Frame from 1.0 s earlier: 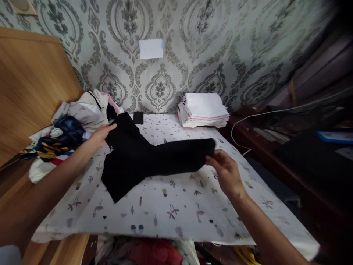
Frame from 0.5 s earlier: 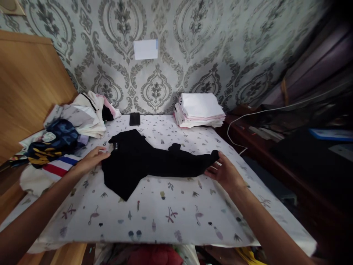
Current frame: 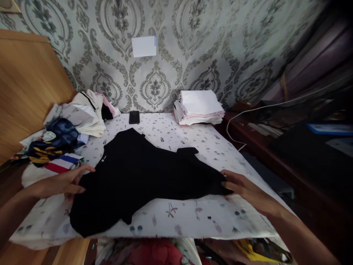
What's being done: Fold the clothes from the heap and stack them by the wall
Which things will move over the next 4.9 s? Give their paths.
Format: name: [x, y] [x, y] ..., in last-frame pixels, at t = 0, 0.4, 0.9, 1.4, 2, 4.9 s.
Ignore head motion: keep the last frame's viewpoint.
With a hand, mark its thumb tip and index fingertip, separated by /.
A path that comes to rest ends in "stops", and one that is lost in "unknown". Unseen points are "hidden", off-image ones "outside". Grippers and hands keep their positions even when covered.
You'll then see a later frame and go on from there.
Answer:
black T-shirt: [145, 177] [147, 176] [150, 167] [148, 164] [149, 160] [152, 159]
left hand: [83, 187]/[91, 171] [122, 137]/[122, 133] [128, 124]/[125, 124] [127, 133]/[126, 128] [171, 201]/[179, 188] [109, 165]/[110, 151]
right hand: [219, 180]/[219, 178] [192, 159]/[186, 152] [199, 126]/[200, 127] [195, 139]/[196, 133] [223, 191]/[216, 190] [222, 175]/[225, 169]

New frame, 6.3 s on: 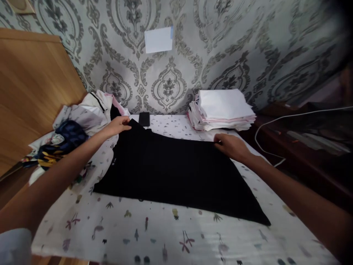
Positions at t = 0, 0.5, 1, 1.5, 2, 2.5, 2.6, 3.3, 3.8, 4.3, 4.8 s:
black T-shirt: [174, 171] [175, 178] [172, 178] [175, 176] [171, 182] [171, 177] [173, 178] [168, 178] [159, 174] [161, 175] [173, 177]
left hand: [132, 129]/[128, 128] [119, 165]/[123, 166] [113, 152]/[116, 153] [134, 152]/[133, 145] [106, 181]/[98, 183] [116, 168]/[116, 157] [125, 171]/[126, 158] [182, 174]/[184, 161] [219, 179]/[217, 161] [227, 153]/[232, 154] [220, 149]/[227, 149]
right hand: [216, 145]/[215, 144] [228, 168]/[223, 166] [230, 171]/[224, 168] [224, 171]/[222, 167] [229, 179]/[225, 175] [231, 179]/[226, 174] [233, 179]/[226, 174] [229, 156]/[231, 162] [235, 156]/[232, 155] [260, 206]/[265, 212] [258, 203]/[265, 206]

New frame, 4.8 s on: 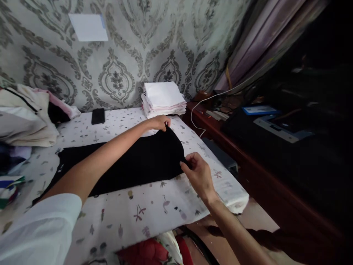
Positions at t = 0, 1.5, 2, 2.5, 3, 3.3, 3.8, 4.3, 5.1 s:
black T-shirt: [127, 163] [110, 165] [104, 170] [110, 166] [108, 167] [110, 166] [114, 169] [113, 162] [119, 166]
left hand: [162, 131]/[167, 129] [114, 142]/[116, 140] [131, 154]/[135, 144] [145, 141]/[147, 136] [122, 144]/[122, 142] [126, 141]/[124, 140] [133, 169]/[132, 165] [124, 184]/[126, 187] [129, 137]/[129, 137]
right hand: [180, 161]/[184, 162] [114, 185]/[113, 188] [100, 203]/[106, 177] [99, 205]/[104, 178] [142, 172]/[149, 172] [145, 170]/[155, 177] [144, 185]/[142, 178] [139, 183]/[136, 189] [130, 187]/[129, 191]

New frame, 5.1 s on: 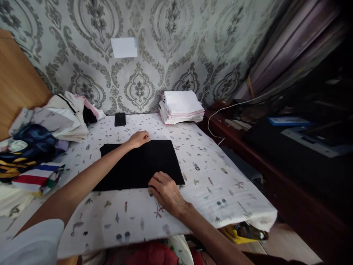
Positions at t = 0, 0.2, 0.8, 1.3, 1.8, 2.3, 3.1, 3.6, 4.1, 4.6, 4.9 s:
black T-shirt: [141, 165] [142, 165] [140, 164] [137, 163] [116, 164] [114, 161] [113, 163] [113, 160] [112, 161] [118, 167] [114, 166]
left hand: [149, 140]/[149, 139] [149, 140]/[149, 141] [148, 143]/[150, 141] [146, 143]/[148, 139] [111, 136]/[113, 141] [110, 140]/[111, 137] [112, 140]/[112, 139] [133, 177]/[139, 165] [134, 203]/[148, 191] [105, 161]/[105, 156] [100, 161]/[97, 153]
right hand: [151, 185]/[150, 189] [151, 185]/[151, 189] [175, 176]/[181, 171] [167, 171]/[171, 176] [109, 187]/[101, 188] [99, 182]/[93, 184] [86, 188]/[85, 188] [129, 140]/[132, 139] [129, 137]/[130, 138] [105, 153]/[103, 146] [122, 145]/[122, 139]

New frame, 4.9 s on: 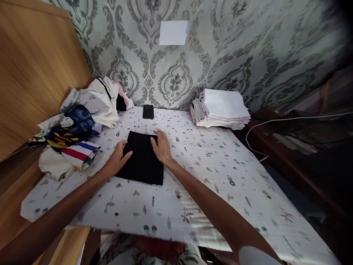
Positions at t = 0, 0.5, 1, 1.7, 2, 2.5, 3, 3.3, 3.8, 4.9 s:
black T-shirt: [142, 158] [141, 159] [174, 160] [206, 142] [235, 96] [219, 103] [226, 104] [231, 104] [231, 103] [224, 102]
white garment with red, blue and green stripes: [81, 154] [81, 154] [81, 154] [81, 154] [81, 154] [81, 154] [81, 154] [81, 154] [81, 154] [60, 107]
left hand: [130, 150]/[128, 142] [149, 141]/[147, 137] [160, 146]/[157, 145] [202, 127]/[192, 117] [231, 91]/[222, 80] [219, 101]/[212, 95] [194, 133]/[191, 132] [181, 157]/[184, 155] [147, 140]/[151, 139] [47, 90]/[39, 84]
right hand: [152, 139]/[152, 132] [149, 175]/[154, 173] [204, 160]/[205, 163] [246, 148]/[240, 141] [269, 97]/[267, 90] [247, 99]/[248, 94] [214, 95]/[218, 89] [214, 94]/[219, 88] [219, 92]/[224, 89] [196, 152]/[192, 150]

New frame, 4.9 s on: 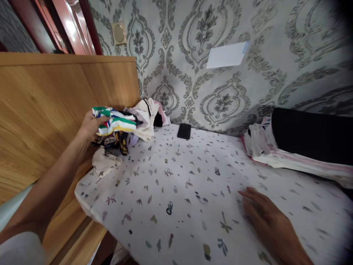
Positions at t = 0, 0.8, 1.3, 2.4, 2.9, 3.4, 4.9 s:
lavender garment: [133, 140] [133, 140] [130, 142] [166, 179] [192, 203] [208, 195] [197, 193]
white garment with red, blue and green stripes: [115, 121] [121, 115] [120, 114] [121, 125] stops
navy and yellow patterned garment: [117, 138] [121, 129] [122, 128] [129, 131] stops
left hand: [110, 111]/[107, 106] [122, 124]/[127, 123] [122, 121]/[127, 120] [139, 162]/[143, 158] [164, 185]/[168, 173] [164, 154]/[165, 153] [159, 165]/[163, 162]
right hand: [244, 200]/[238, 194] [146, 155]/[145, 156] [128, 136]/[129, 135] [217, 209]/[205, 193] [256, 236]/[249, 203] unknown

